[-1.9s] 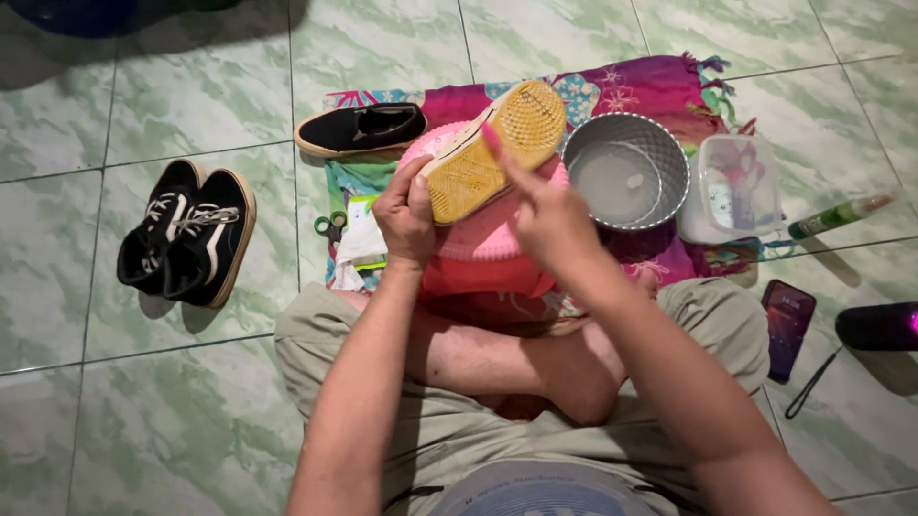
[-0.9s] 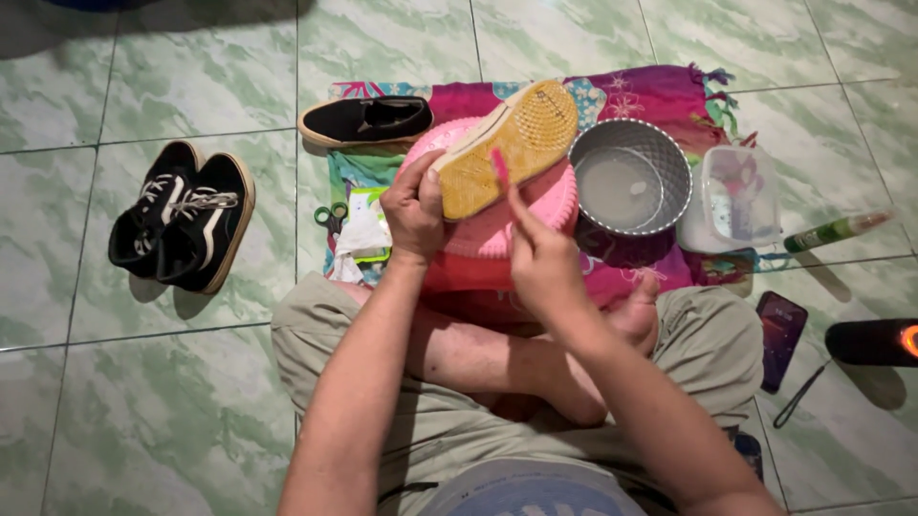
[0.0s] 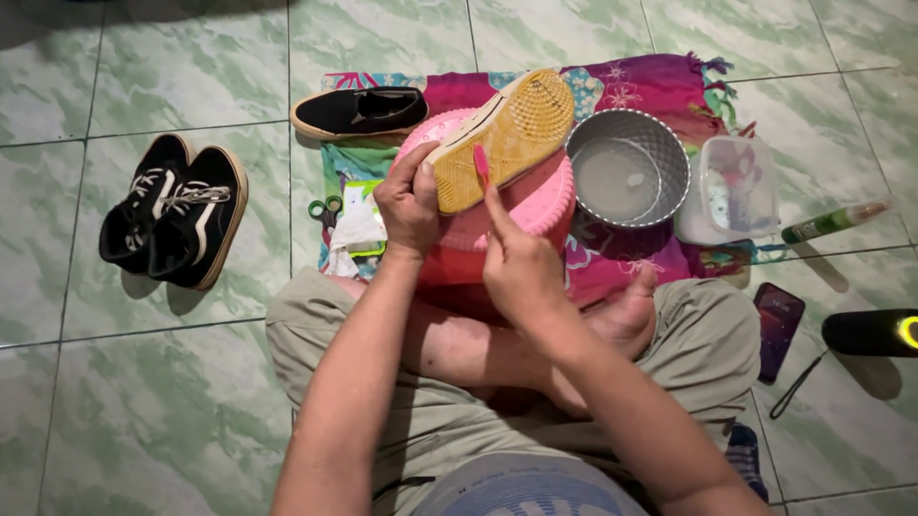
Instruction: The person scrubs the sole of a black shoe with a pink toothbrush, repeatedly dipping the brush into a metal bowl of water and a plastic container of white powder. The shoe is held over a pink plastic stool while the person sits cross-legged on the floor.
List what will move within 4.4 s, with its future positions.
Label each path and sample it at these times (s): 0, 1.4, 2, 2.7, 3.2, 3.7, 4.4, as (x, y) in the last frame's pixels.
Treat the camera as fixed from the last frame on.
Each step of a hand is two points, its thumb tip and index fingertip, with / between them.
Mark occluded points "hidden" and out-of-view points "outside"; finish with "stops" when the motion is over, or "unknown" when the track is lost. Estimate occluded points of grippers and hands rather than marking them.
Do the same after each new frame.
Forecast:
pink toothbrush: (489, 186) (463, 182) (464, 165) (476, 173) (451, 199) (445, 211) (485, 206)
left hand: (426, 166)/(434, 143) (424, 163)/(434, 142) (423, 163)/(433, 142) (409, 161)/(433, 143) stops
right hand: (495, 236)/(484, 190) (473, 241)/(459, 186) (481, 219)/(466, 166) (490, 227)/(474, 178) (476, 244)/(452, 203) (473, 260)/(448, 220) (499, 256)/(486, 217)

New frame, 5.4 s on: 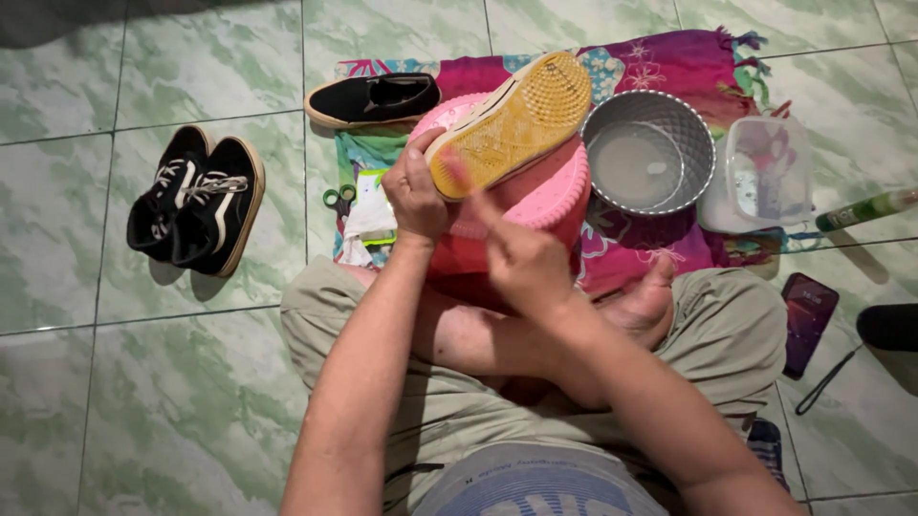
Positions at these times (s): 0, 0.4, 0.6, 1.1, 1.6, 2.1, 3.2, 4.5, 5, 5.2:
pink toothbrush: (475, 195) (511, 170) (472, 210) (476, 189) (475, 190) (460, 217) (458, 212) (486, 195) (473, 194) (478, 188)
right hand: (492, 232)/(471, 187) (516, 220)/(506, 175) (491, 264)/(473, 223) (494, 239)/(478, 195) (492, 239)/(474, 195) (481, 264)/(461, 227) (473, 261)/(455, 220) (504, 244)/(490, 205) (494, 245)/(476, 207) (497, 236)/(481, 193)

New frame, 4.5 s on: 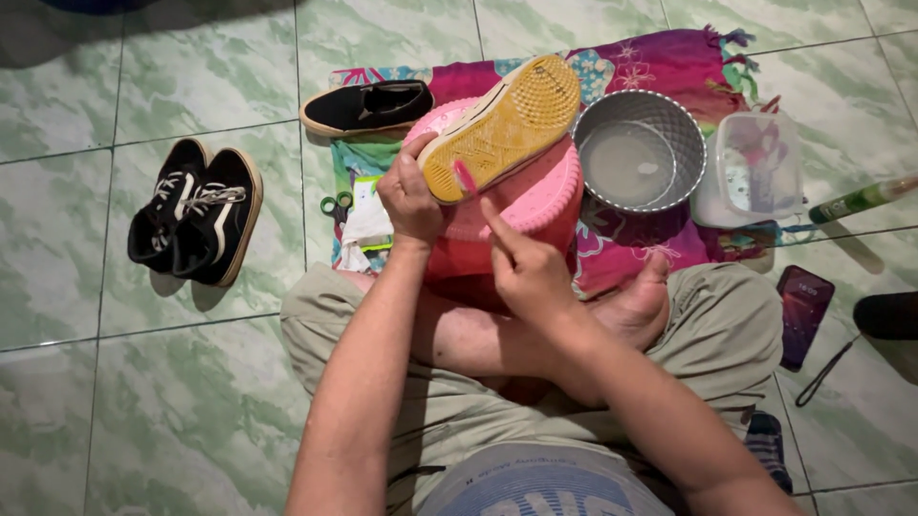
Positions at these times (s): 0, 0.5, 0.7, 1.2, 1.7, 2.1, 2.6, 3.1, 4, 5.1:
pink toothbrush: (479, 199) (467, 199) (471, 193) (486, 190) (440, 194) (437, 185) (468, 174) (515, 169) (541, 176) (583, 128)
left hand: (403, 156)/(433, 135) (402, 156)/(431, 136) (401, 158)/(432, 136) (403, 158)/(431, 135) (400, 156)/(429, 134) (401, 155)/(429, 133) (407, 156)/(430, 132) (410, 150)/(431, 129) (418, 145)/(432, 125) (420, 147)/(433, 127)
right hand: (498, 247)/(483, 209) (489, 248)/(470, 211) (492, 239)/(474, 198) (502, 239)/(487, 201) (466, 250)/(445, 203) (465, 237)/(438, 192) (489, 222)/(470, 180) (517, 212)/(512, 169) (546, 209)/(536, 193) (584, 164)/(574, 129)

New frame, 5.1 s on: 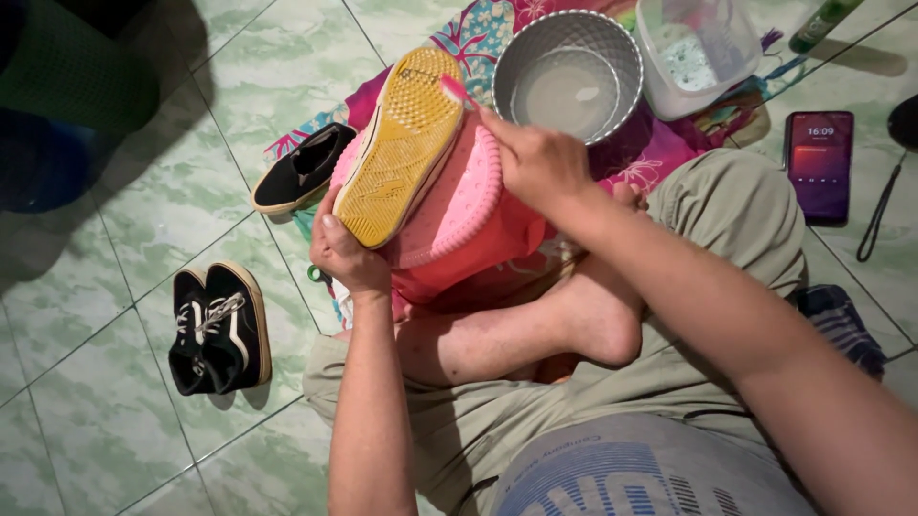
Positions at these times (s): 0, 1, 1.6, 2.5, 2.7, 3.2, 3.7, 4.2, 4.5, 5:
pink toothbrush: (479, 110) (425, 111) (445, 61) (443, 131) (405, 208) (476, 114) (482, 142) (433, 185) (440, 181) (442, 218)
right hand: (498, 144)/(471, 116) (456, 131)/(397, 96) (468, 84)/(442, 78) (461, 155)/(418, 130) (449, 234)/(405, 211) (503, 149)/(475, 121) (506, 177)/(482, 150) (463, 214)/(446, 190) (464, 208)/(444, 192) (471, 256)/(455, 233)

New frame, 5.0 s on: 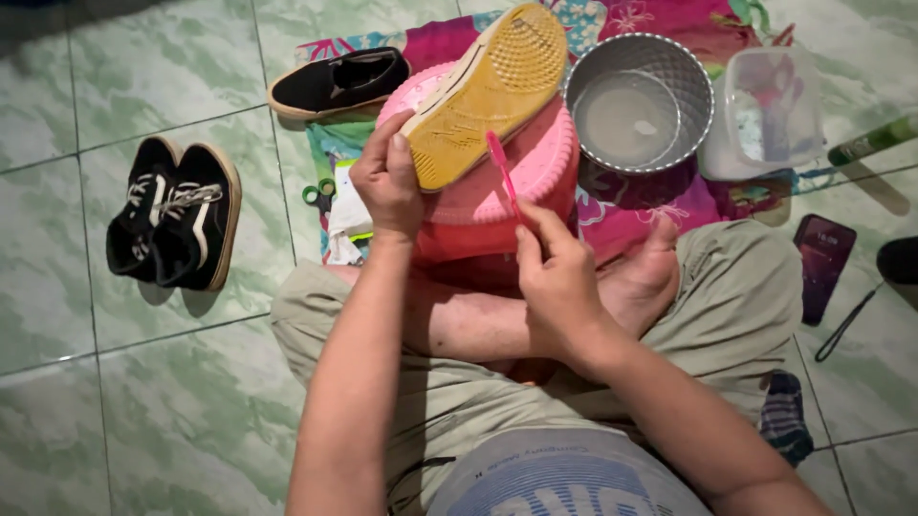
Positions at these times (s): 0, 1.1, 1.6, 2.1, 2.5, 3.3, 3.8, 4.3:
pink toothbrush: (508, 181) (491, 188) (474, 207) (466, 210) (445, 148) (443, 210) (467, 177) (511, 185)
right hand: (521, 229)/(515, 201) (520, 252)/(497, 194) (505, 276)/(478, 215) (495, 279)/(474, 219) (477, 218)/(452, 155) (482, 275)/(452, 222) (506, 239)/(474, 191) (542, 226)/(522, 201)

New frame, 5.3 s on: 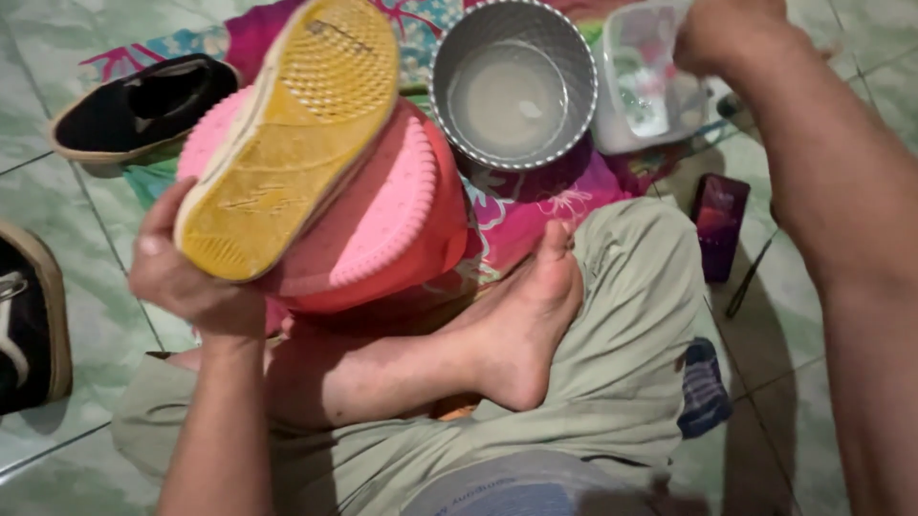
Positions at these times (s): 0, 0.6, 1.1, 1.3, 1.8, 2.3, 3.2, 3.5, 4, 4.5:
black shoe with yellow gum sole: (287, 136) (297, 137) (301, 134) (367, 104) (283, 138) (342, 114) (328, 126) (267, 149) (252, 147) (299, 129)
pink toothbrush: (674, 69) (637, 72) (681, 47) (661, 74) (696, 52) (674, 56) (682, 62) (679, 41) (669, 60) (678, 44)
left hand: (189, 207)/(183, 183) (203, 216)/(193, 178) (406, 282)/(387, 252) (570, 218)/(608, 217) (515, 271)/(547, 258) (552, 242)/(587, 235) (544, 248)/(580, 241) (517, 286)/(529, 267) (508, 291)/(523, 272) (572, 308)/(542, 253)
right hand: (696, 54)/(701, 51) (657, 66)/(647, 63) (694, 25)/(688, 37) (665, 55)/(675, 87) (699, 37)/(706, 62) (694, 32)/(671, 47) (694, 29)/(688, 50) (698, 20)/(686, 29) (679, 30)/(671, 47) (676, 28)/(676, 47)

